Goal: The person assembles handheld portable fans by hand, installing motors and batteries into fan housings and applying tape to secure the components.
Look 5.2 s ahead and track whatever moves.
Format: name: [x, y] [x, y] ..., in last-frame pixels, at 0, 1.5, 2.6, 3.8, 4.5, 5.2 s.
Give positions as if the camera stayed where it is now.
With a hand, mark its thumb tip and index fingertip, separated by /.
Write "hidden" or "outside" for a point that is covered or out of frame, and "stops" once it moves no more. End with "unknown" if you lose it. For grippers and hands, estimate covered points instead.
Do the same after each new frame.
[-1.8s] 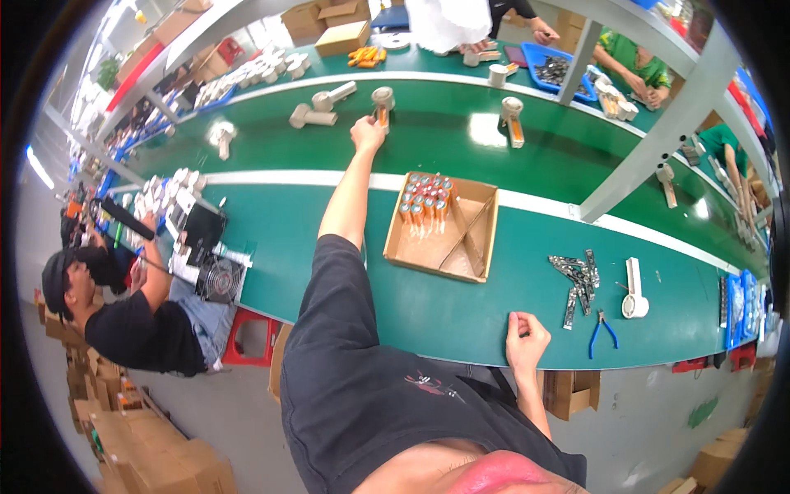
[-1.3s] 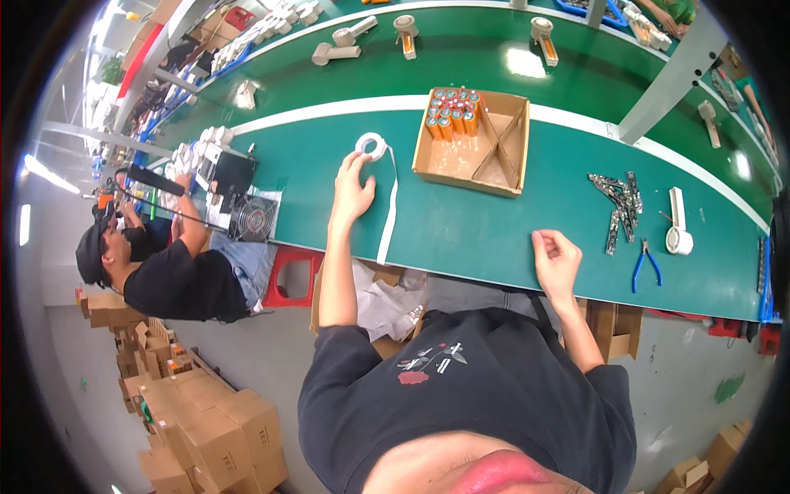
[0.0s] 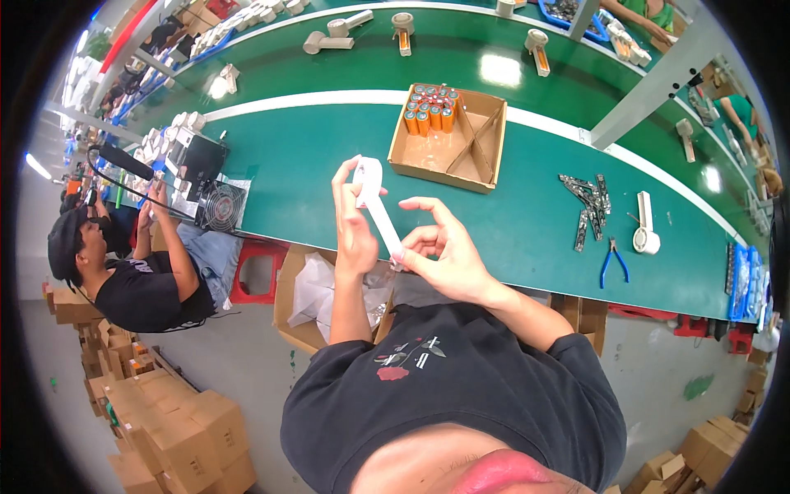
white tape roll: [367, 179] [391, 189] [404, 191] [442, 201] [448, 201] [351, 152]
orange battery with wires: hidden [456, 161] [474, 167] [469, 186] [476, 172] [527, 155]
left hand: [353, 215]/[374, 184] [415, 206]/[408, 198] [419, 211]/[411, 195] [445, 227]/[444, 208] [460, 222]/[454, 211] [364, 166]/[354, 160]
right hand: [397, 255]/[401, 207] [468, 122]/[466, 130] [477, 160]/[469, 149] [464, 176]/[464, 167] [472, 175]/[489, 153] [530, 157]/[547, 137]

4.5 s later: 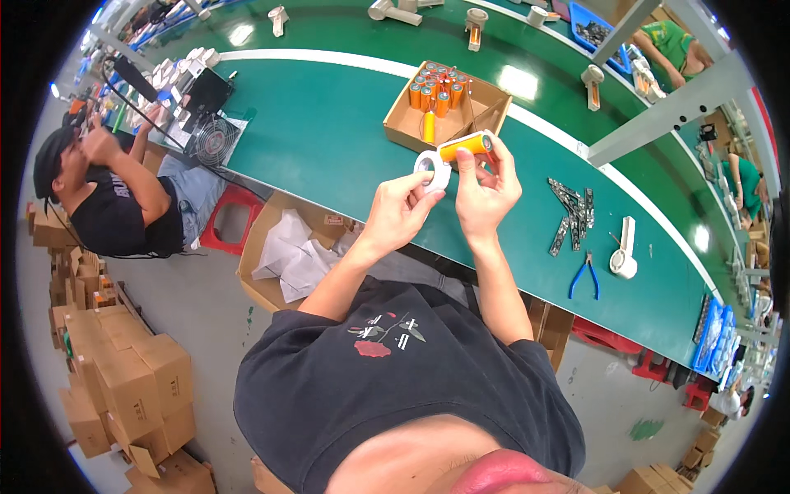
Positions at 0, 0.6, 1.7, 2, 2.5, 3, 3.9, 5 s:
white tape roll: [432, 172] [349, 109] [342, 107] stops
orange battery with wires: [465, 147] [520, 148] [533, 240] [529, 233] [536, 230] [495, 218] [494, 227] [449, 207]
white handheld fan housing: [393, 12] [393, 12] [402, 15] outside [342, 35] [322, 142] [271, 160] [254, 262]
left hand: [440, 195]/[436, 184] [358, 125]/[351, 118] [436, 20]/[427, 19] [402, 23]/[397, 22] [366, 35]/[354, 43] [360, 146]/[356, 134] [295, 161]/[275, 161] [276, 245]/[278, 249]
right hand: [461, 149]/[482, 132] [523, 149]/[543, 135] [542, 237]/[544, 231] [539, 231]/[540, 225] [545, 228]/[545, 222] [504, 213]/[510, 197] [503, 222]/[507, 209] [458, 198]/[459, 182]

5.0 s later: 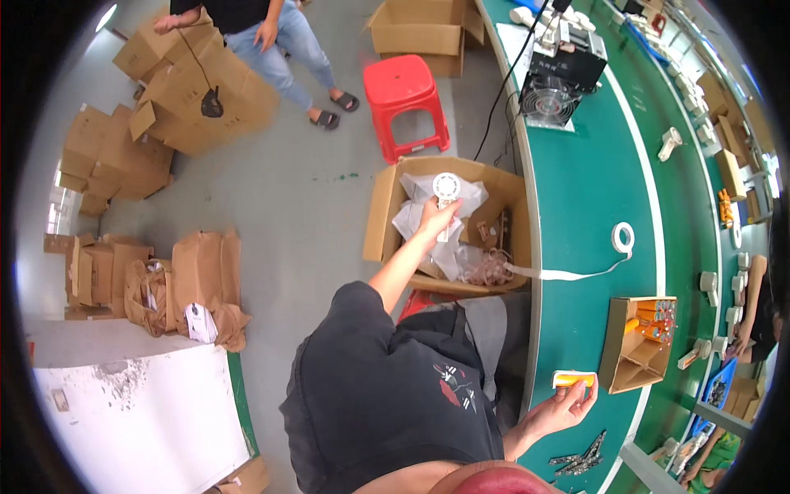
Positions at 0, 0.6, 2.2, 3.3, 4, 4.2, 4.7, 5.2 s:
orange battery with wires: [574, 379] [595, 402] [601, 433] [596, 418] [598, 402] [601, 404] [613, 429] [662, 375]
white handheld fan housing: [446, 198] [589, 241] [620, 406] [627, 409] [629, 394] [631, 394] [627, 410] [698, 347]
left hand: [460, 202]/[453, 203] [585, 235]/[586, 184] [627, 385]/[646, 370] [613, 395]/[639, 381] [613, 381]/[638, 357] [611, 386]/[638, 363] [597, 407]/[622, 395] [686, 346]/[696, 325]
right hand: [586, 386]/[595, 378] [581, 393]/[598, 385] [590, 405]/[604, 408] [586, 402]/[610, 405] [582, 389]/[614, 396] [585, 390]/[611, 393] [577, 403]/[598, 406] [556, 425]/[557, 423]

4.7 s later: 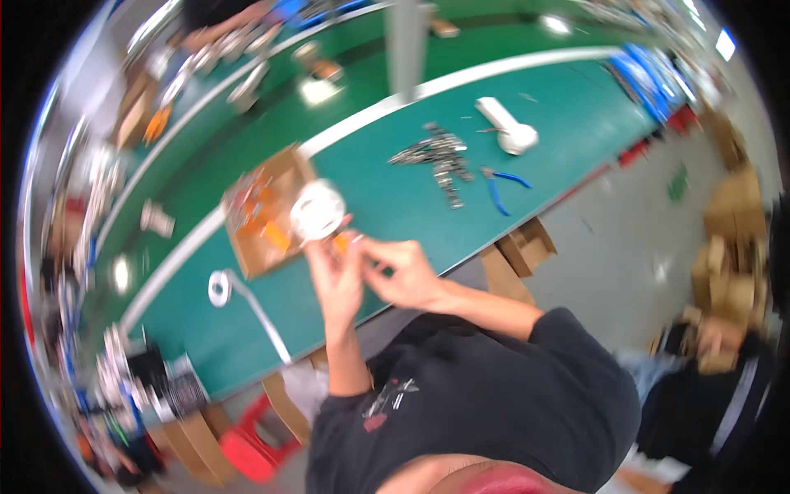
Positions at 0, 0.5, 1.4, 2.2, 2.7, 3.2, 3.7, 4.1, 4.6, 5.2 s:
white tape roll: [220, 288] [220, 288] [220, 288] [220, 288] [218, 287] [250, 306] [269, 304] [242, 322] [227, 354] [253, 330]
orange battery with wires: [342, 245] [264, 194] [200, 151] stops
white handheld fan housing: [323, 219] [238, 131] [195, 141] stops
white handheld fan housing: [247, 88] [247, 88] [247, 88] [335, 218] [390, 193] [382, 201] stops
left hand: [351, 239]/[323, 214] [246, 145]/[229, 137] [231, 106]/[208, 98] [307, 208]/[306, 201] [229, 290]/[215, 282] [269, 297]/[255, 304] [298, 306]/[279, 304] [267, 321]/[255, 311] [226, 382]/[227, 336] [265, 325]/[271, 313]
right hand: [361, 266]/[350, 238] [412, 228]/[410, 224] [406, 236]/[411, 235] [388, 241]/[394, 204] [398, 207]/[400, 191] [357, 247]/[341, 223] [318, 297]/[319, 296] [332, 343]/[337, 341] [294, 252]/[285, 239] [263, 208]/[255, 187]

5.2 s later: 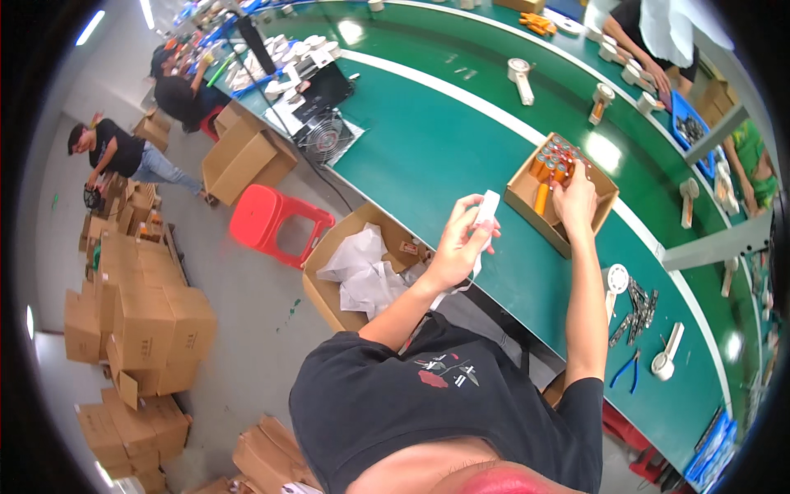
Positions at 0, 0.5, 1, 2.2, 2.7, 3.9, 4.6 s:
white tape roll: [486, 211] [490, 222] [512, 213] [537, 238] [548, 237] [559, 247] [480, 169]
orange battery with wires: [559, 177] [564, 186] [571, 227] [563, 247] [586, 236] [598, 224] [570, 309]
left hand: [492, 221]/[500, 223] [491, 230]/[502, 222] [515, 236]/[518, 216] [522, 258]/[539, 247] [531, 254]/[551, 244] [555, 269]/[560, 264] [536, 108]/[538, 114]
right hand: [559, 177]/[572, 163] [573, 187]/[581, 182] [587, 224]/[582, 219] [567, 236]/[563, 232] [593, 227]/[592, 223] [599, 222]/[617, 226] [577, 308]/[581, 307]

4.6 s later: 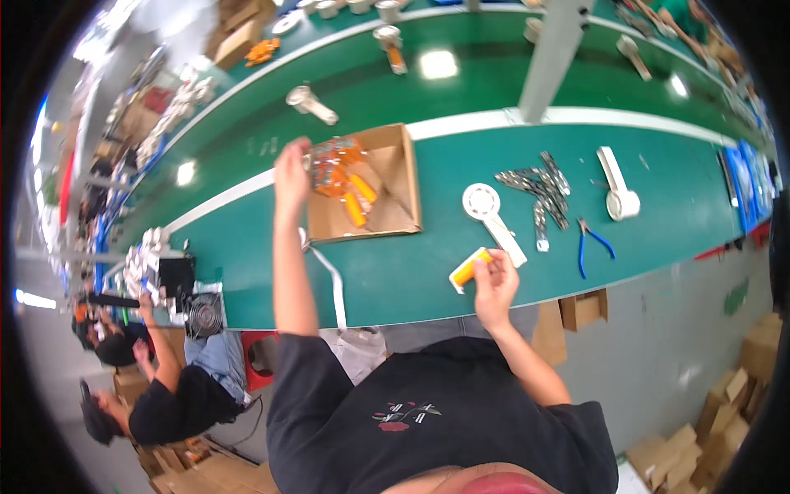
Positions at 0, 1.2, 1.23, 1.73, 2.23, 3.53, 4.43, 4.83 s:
orange battery with wires: [470, 268] [395, 319] [381, 323] [352, 317] [368, 324] [389, 299] [397, 296] [393, 307]
white handheld fan housing: [309, 104] [334, 302] [332, 308] [319, 300] [343, 306] [369, 274] [381, 271] [378, 280]
left hand: [291, 147]/[302, 144] [317, 303]/[331, 286] [318, 309]/[330, 291] [320, 301]/[322, 282] [333, 299]/[340, 289] [379, 280]/[366, 256] [392, 286]/[367, 256] [381, 289]/[369, 260]
right hand: [475, 262]/[480, 255] [396, 318]/[399, 285] [379, 323]/[383, 288] [356, 318]/[343, 303] [369, 326]/[360, 302] [406, 314]/[402, 304] [407, 312]/[405, 307] [405, 299]/[401, 296]

